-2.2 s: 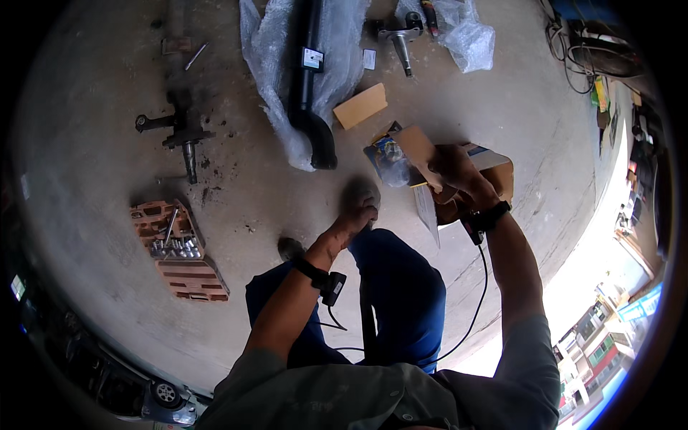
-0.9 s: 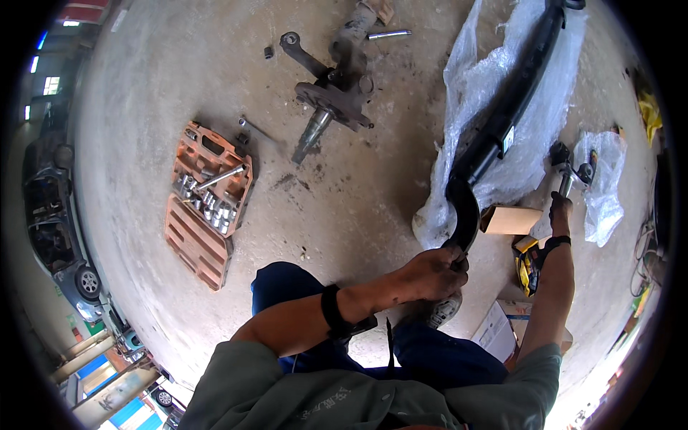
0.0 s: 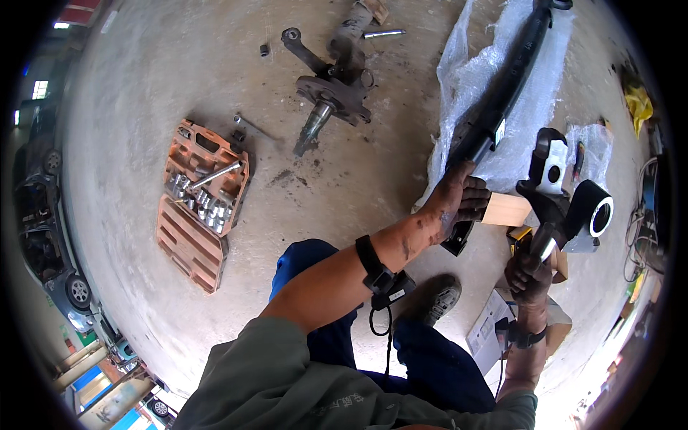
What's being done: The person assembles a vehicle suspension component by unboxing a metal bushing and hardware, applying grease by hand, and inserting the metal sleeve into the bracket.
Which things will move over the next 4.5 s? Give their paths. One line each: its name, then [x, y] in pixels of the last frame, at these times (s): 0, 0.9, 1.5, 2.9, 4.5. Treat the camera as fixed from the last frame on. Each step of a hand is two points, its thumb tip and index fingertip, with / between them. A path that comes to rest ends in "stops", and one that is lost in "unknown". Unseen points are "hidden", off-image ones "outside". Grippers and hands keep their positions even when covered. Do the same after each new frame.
black steering knuckle with shiny spindle: [559, 210] [459, 260] [465, 239] [459, 268] [430, 276]
left hand: [468, 160]/[484, 186] [438, 173]/[469, 201] [396, 190]/[423, 200] [457, 210]/[463, 220] [420, 225]/[422, 239]
right hand: [526, 258]/[524, 252] [422, 298]/[428, 279] [441, 281]/[444, 281] [430, 290]/[431, 290] [411, 300]/[411, 297]

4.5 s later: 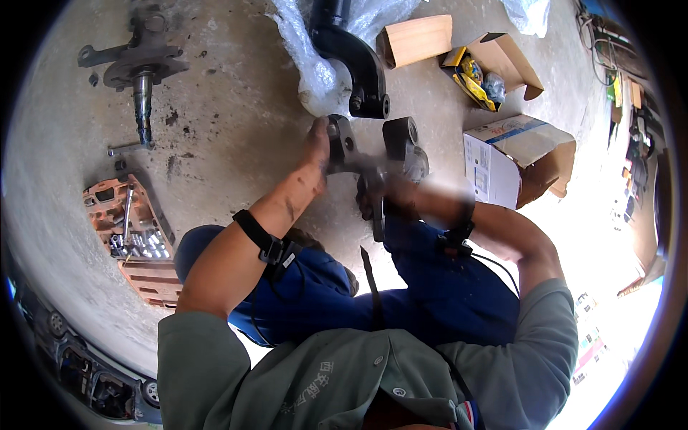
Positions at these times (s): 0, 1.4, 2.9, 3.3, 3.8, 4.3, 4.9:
black steering knuckle with shiny spindle: [371, 161] [374, 146] [455, 111] [454, 118] [502, 125] stops
clear plastic bag of hardware: [493, 86] [493, 86] [493, 86] [493, 86] [493, 86] [489, 94] [518, 127]
left hand: [324, 112]/[341, 125] [295, 100]/[288, 111] [315, 119]/[319, 83] [313, 118]/[316, 83] [317, 114]/[306, 82] [453, 72]/[417, 48] [517, 114]/[504, 107]
right hand: [366, 200]/[365, 196] [376, 193]/[365, 181] [431, 147]/[429, 141] [434, 142]/[429, 139] [467, 143]/[471, 140] [498, 87]/[501, 85] [541, 145]/[533, 127]

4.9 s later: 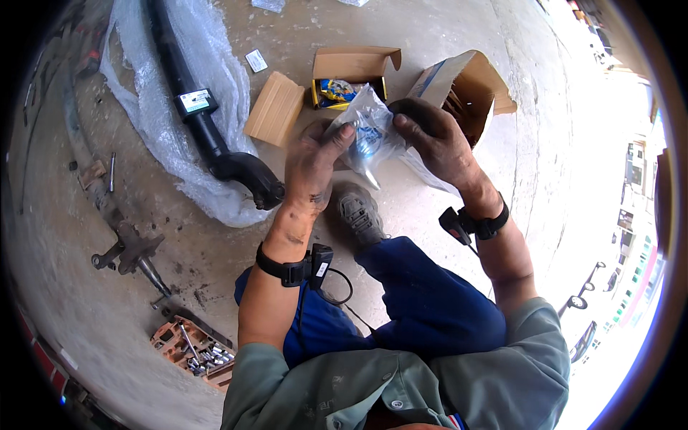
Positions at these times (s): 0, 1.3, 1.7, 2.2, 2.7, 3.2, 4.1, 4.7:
clear plastic bag of hardware: [368, 129] [359, 149] [347, 148] [367, 146] [357, 151] [361, 171] [357, 173] [341, 164]
left hand: [347, 127]/[348, 121] [335, 142]/[337, 136] [316, 139]/[317, 139] [331, 142]/[335, 147] [335, 144]/[346, 164] [355, 153]/[343, 139] [357, 157]/[358, 149] [335, 149]/[338, 170]
right hand: [389, 131]/[388, 110] [397, 113]/[376, 122] [379, 129]/[365, 125] [387, 117]/[373, 116] [355, 178]/[357, 129] [369, 154]/[354, 163] [354, 171]/[351, 160] [328, 160]/[336, 152]

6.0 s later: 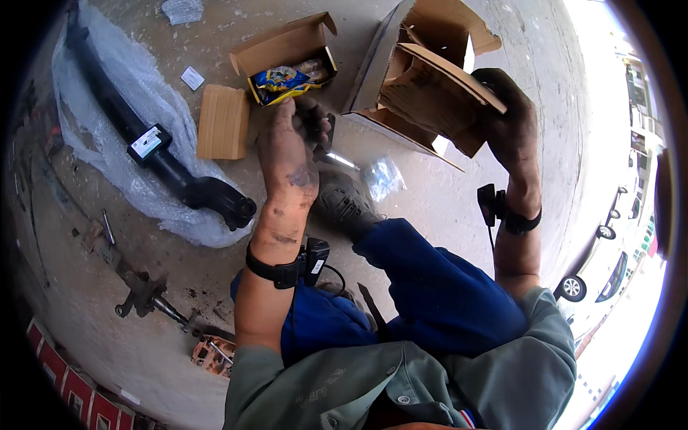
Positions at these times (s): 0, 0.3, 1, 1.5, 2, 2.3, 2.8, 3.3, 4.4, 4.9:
folded torn cardboard piece: [439, 95] [391, 115] [359, 196] [359, 166] [352, 146] [343, 90] [287, 108] [285, 123] [336, 77] [349, 88]
left hand: [289, 99]/[312, 103] [294, 71]/[320, 72] [265, 82]/[296, 82] [256, 84]/[290, 78] [244, 92]/[267, 82] [281, 101]/[296, 83] [296, 96]/[324, 69] [315, 121]/[307, 109] [287, 105]/[296, 95] [291, 94]/[297, 83]
right hand: [468, 103]/[470, 74] [419, 130]/[409, 86] [385, 189]/[357, 169] [380, 135]/[372, 118] [375, 113]/[368, 104] [379, 106]/[380, 74] [322, 142]/[326, 96] [328, 167]/[312, 118] [343, 138]/[338, 124] [359, 147]/[361, 119]

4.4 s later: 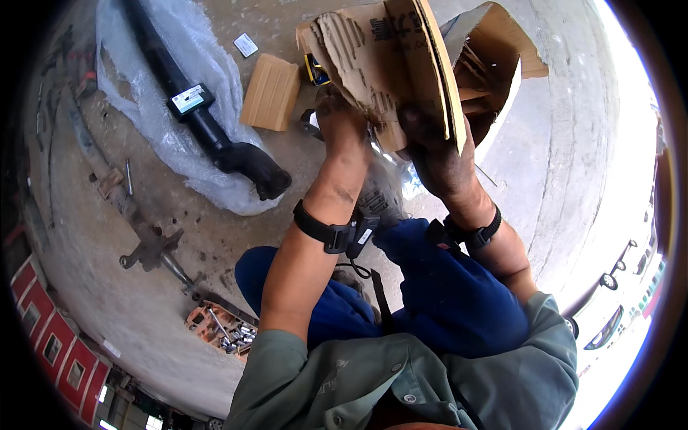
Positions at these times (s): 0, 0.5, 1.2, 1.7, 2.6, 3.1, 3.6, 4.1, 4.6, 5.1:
folded torn cardboard piece: [392, 70] [402, 83] [426, 99] [540, 72] hidden hidden hidden hidden hidden hidden
yellow, black and blue bearing pouch: hidden hidden hidden hidden hidden [362, 45] [320, 126] [331, 124] [334, 127] [348, 146]
blue and yellow parts pouch: [314, 69] [314, 69] [314, 69] [314, 69] [334, 59] [385, 69] [394, 95] [336, 68] stops
left hand: [338, 88]/[348, 81] [343, 78]/[351, 69] [356, 46]/[348, 38] [302, 114]/[313, 112] [293, 152]/[301, 156] [294, 141]/[302, 139] [312, 124]/[316, 114] [316, 120]/[322, 107] [306, 117]/[327, 125] [322, 125]/[331, 128]
right hand: [396, 128]/[391, 114] [406, 140]/[412, 114] [423, 137]/[414, 131] [528, 99]/[507, 85] [348, 64]/[347, 53] [393, 56]/[387, 46] [394, 74]/[387, 72] [370, 86]/[370, 70] [346, 131]/[344, 109] [342, 123]/[344, 107]

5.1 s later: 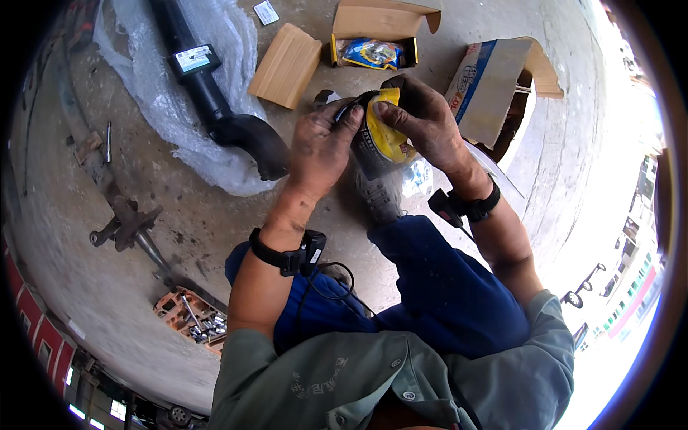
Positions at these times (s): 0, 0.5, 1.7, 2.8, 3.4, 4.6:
yellow, black and blue bearing pouch: [381, 133] [383, 141] [417, 137] [373, 108] [374, 124] [341, 60]
round metal bearing: hidden hidden hidden hidden [423, 65] [367, 38]
left hand: [360, 107]/[362, 112] [379, 130]/[374, 126] [421, 185]/[418, 179] [373, 130]/[366, 113] [339, 117]/[340, 121] [290, 117]/[287, 106]
right hand: [382, 109]/[380, 93] [380, 125]/[383, 116] [408, 99]/[405, 100] [405, 103]/[419, 76] [426, 73]/[423, 63] [367, 39]/[363, 35]

